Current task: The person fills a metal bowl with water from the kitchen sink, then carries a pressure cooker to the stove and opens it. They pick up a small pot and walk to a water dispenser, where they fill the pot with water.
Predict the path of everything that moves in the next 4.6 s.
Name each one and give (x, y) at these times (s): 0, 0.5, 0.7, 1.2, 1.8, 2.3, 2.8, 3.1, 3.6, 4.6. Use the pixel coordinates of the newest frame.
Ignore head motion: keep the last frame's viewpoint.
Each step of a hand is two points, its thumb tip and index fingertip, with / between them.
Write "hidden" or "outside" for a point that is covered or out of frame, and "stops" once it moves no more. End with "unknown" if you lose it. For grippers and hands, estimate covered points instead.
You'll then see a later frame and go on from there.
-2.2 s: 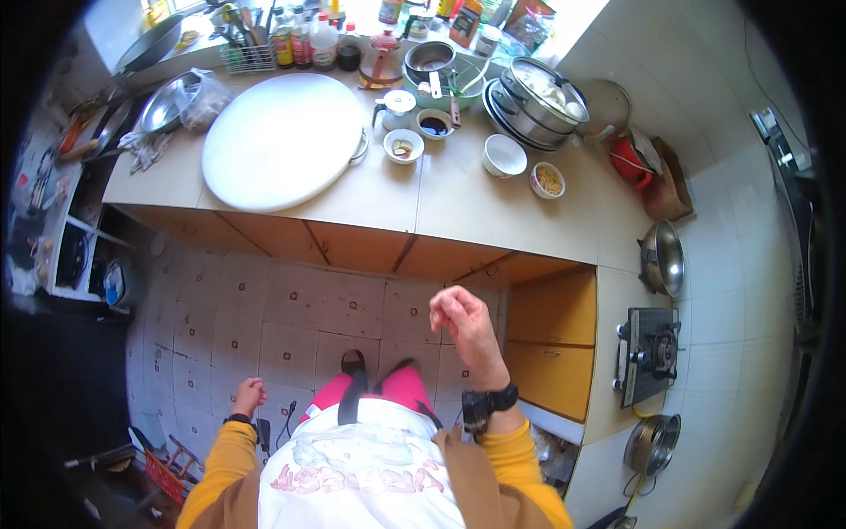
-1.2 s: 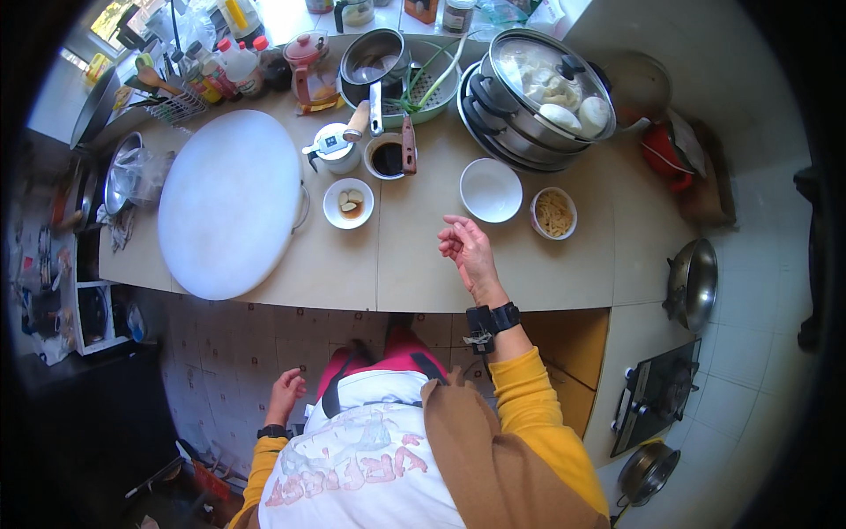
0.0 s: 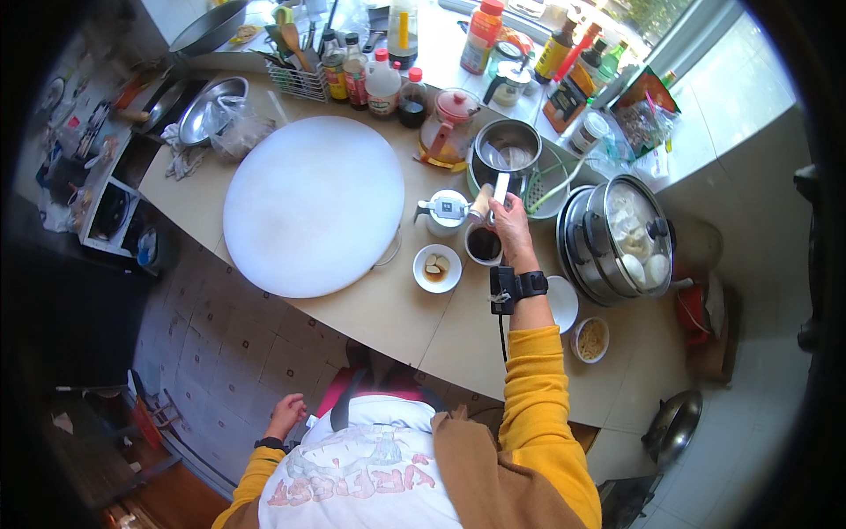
small steel saucepan: (508, 147) (527, 144) (517, 141) (348, 198) (326, 169) (343, 165) (330, 167) stops
left hand: (301, 403)/(303, 397) (311, 429)/(312, 423) (313, 429)/(314, 423) (274, 429)/(277, 424) (197, 343)/(201, 337) (192, 356)/(197, 354) (161, 226)/(166, 220) (170, 192)/(176, 192) (190, 153)/(194, 148) (195, 143)/(197, 136)
right hand: (490, 197)/(500, 194) (520, 194)/(520, 195) (512, 213)/(515, 210) (369, 265)/(376, 261) (330, 215)/(337, 220) (349, 226)/(362, 229) (238, 167)/(261, 156) (224, 106)/(245, 95) (200, 58)/(219, 50) (276, 14)/(284, 14)

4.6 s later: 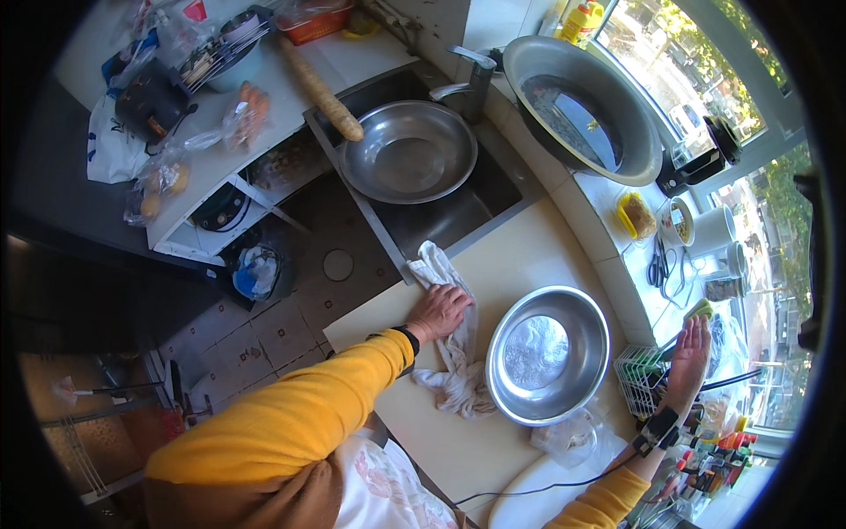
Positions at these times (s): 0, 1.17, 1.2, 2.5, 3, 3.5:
white bowl of green beans: (677, 222) (677, 225) (677, 224) (696, 292) (661, 415) (559, 484)
left hand: (461, 309)/(470, 301) (449, 316)/(461, 306) (449, 316)/(462, 306) (462, 314)/(469, 304) (465, 310)/(472, 300) (446, 300)/(453, 295)
right hand: (707, 332)/(704, 316) (680, 242)/(673, 242) (680, 241)/(672, 240) (693, 317)/(683, 309) (648, 450)/(646, 436) (541, 510)/(555, 496)

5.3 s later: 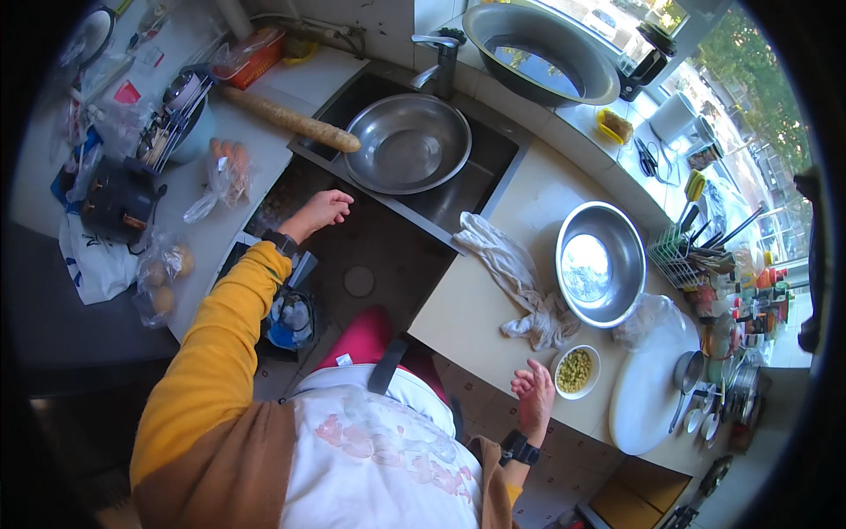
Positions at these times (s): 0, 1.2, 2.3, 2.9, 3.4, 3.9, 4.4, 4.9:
chrome faucet lever: (436, 41) (436, 41) (454, 53) stops
left hand: (348, 206)/(353, 202) (423, 178)/(433, 177) (455, 63)/(463, 48) (454, 67)/(458, 51) (452, 62)/(457, 52) (451, 58)/(458, 52) (451, 69)/(460, 53) (454, 54)/(460, 53)
right hand: (541, 369)/(531, 362) (442, 192)/(444, 197) (437, 199)/(432, 209) (438, 189)/(445, 204) (447, 197)/(459, 208) (450, 203)/(462, 210) (444, 203)/(459, 207) (437, 194)/(442, 203)

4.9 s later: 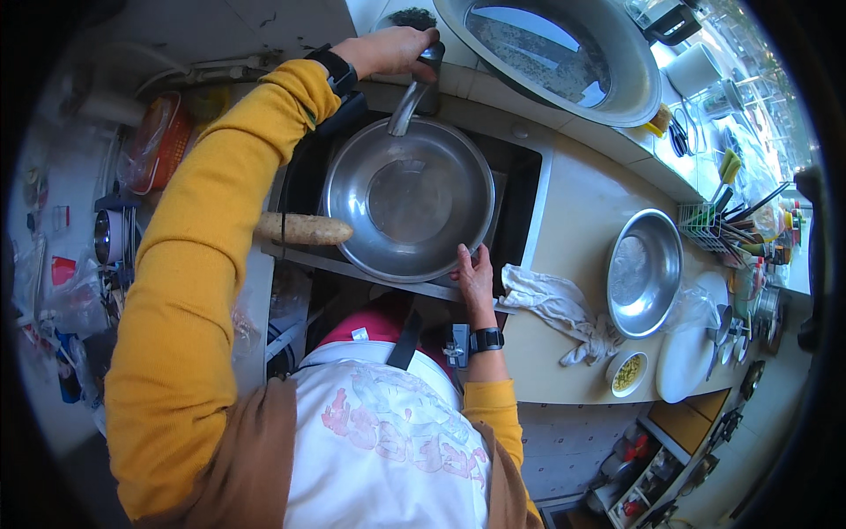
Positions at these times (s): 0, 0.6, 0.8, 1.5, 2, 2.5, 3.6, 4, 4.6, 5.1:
left hand: (426, 51)/(432, 43) (426, 66)/(429, 44) (429, 71)/(430, 44) (426, 70)/(430, 44) (426, 67)/(429, 44) (428, 69)/(430, 43) (423, 60)/(430, 43) stops

